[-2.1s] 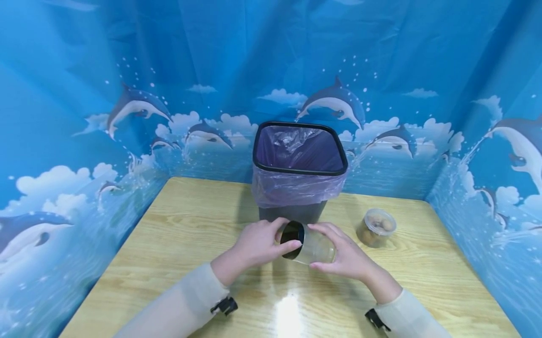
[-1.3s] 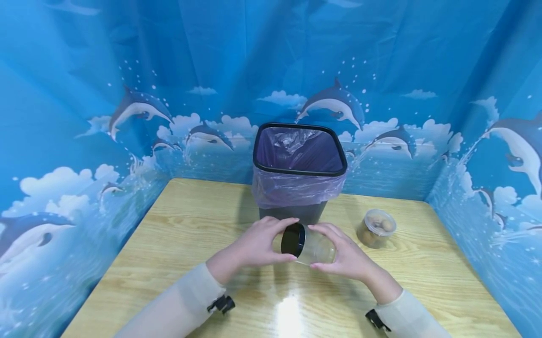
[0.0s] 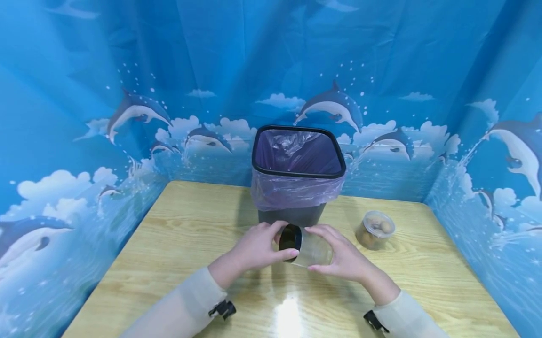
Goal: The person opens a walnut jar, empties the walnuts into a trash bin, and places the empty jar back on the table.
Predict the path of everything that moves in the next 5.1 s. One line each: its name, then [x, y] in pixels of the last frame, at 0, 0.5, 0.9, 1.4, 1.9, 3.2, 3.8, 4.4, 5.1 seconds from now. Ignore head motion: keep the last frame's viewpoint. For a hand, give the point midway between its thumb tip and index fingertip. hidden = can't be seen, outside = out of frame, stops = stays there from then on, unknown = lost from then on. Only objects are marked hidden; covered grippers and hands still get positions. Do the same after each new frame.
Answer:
clear jar with black lid: [305, 246] [304, 246] [304, 246] [304, 247] [303, 247] [285, 247] [271, 241] [258, 238] [247, 234]
left hand: [292, 239] [293, 240] [293, 240] [294, 241] [292, 242] [277, 242] [264, 237] [253, 232] [242, 227]
right hand: [306, 249] [306, 249] [306, 250] [306, 251] [305, 251] [319, 246] [335, 240] [349, 237] [366, 232]

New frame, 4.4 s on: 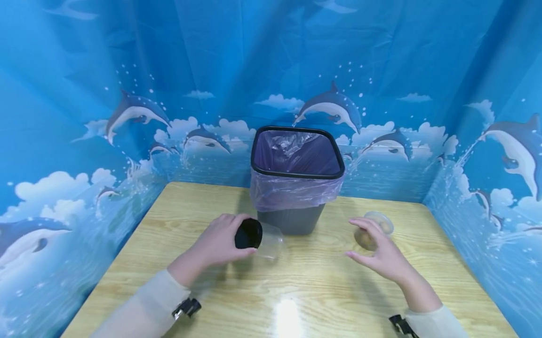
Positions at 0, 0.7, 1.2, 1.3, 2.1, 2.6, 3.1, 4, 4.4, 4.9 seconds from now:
clear jar with black lid: [257, 238] [246, 234] [236, 230] [234, 230] [228, 229] [227, 228] [227, 228] stops
left hand: [252, 233] [241, 228] [233, 223] [232, 223] [232, 219] [232, 219] [231, 219] [236, 218] [243, 221] [251, 225]
right hand: [348, 237] [364, 233] [377, 229] [379, 228] [387, 227] [390, 225] [394, 223] [392, 223] [390, 226] [386, 228]

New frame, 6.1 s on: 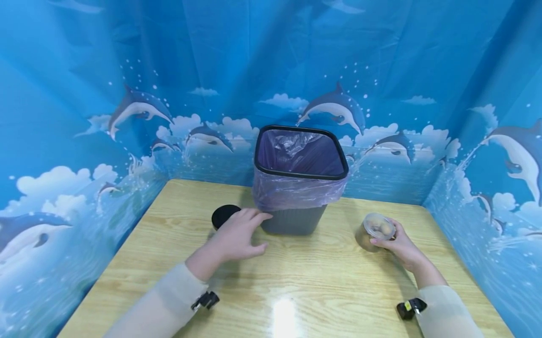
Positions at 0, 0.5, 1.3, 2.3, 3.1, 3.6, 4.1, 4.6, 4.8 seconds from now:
walnut jar with clear lid: [375, 232] [376, 231] [376, 234] [376, 237] [374, 235] [369, 235] [364, 237] [358, 240] [355, 240]
left hand: [270, 230] [274, 232] [280, 237] [289, 238] [290, 235] [296, 234] [301, 235] [308, 236] [312, 237]
right hand: [379, 228] [379, 227] [380, 230] [380, 230] [378, 228] [373, 229] [367, 232] [361, 235] [358, 236]

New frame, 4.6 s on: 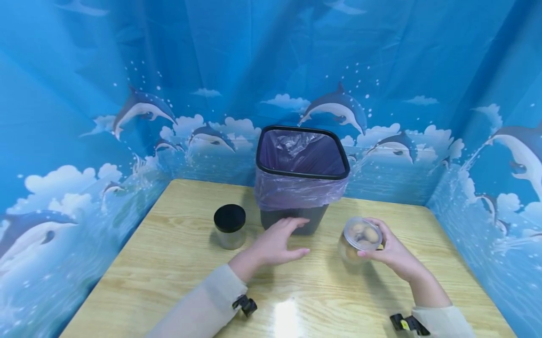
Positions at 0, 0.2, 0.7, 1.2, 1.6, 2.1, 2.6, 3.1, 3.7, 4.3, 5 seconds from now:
walnut jar with clear lid: [359, 239] [357, 240] [350, 242] [345, 244] [342, 244] [339, 245] [336, 244] [333, 240] [332, 239] stops
left hand: [309, 235] [313, 236] [320, 237] [325, 238] [330, 240] [331, 242] [329, 240] [324, 237] [325, 236] [324, 238] [321, 234]
right hand: [363, 235] [360, 236] [350, 239] [345, 242] [342, 243] [337, 244] [336, 242] [338, 244] [338, 243] [337, 243] [339, 239]

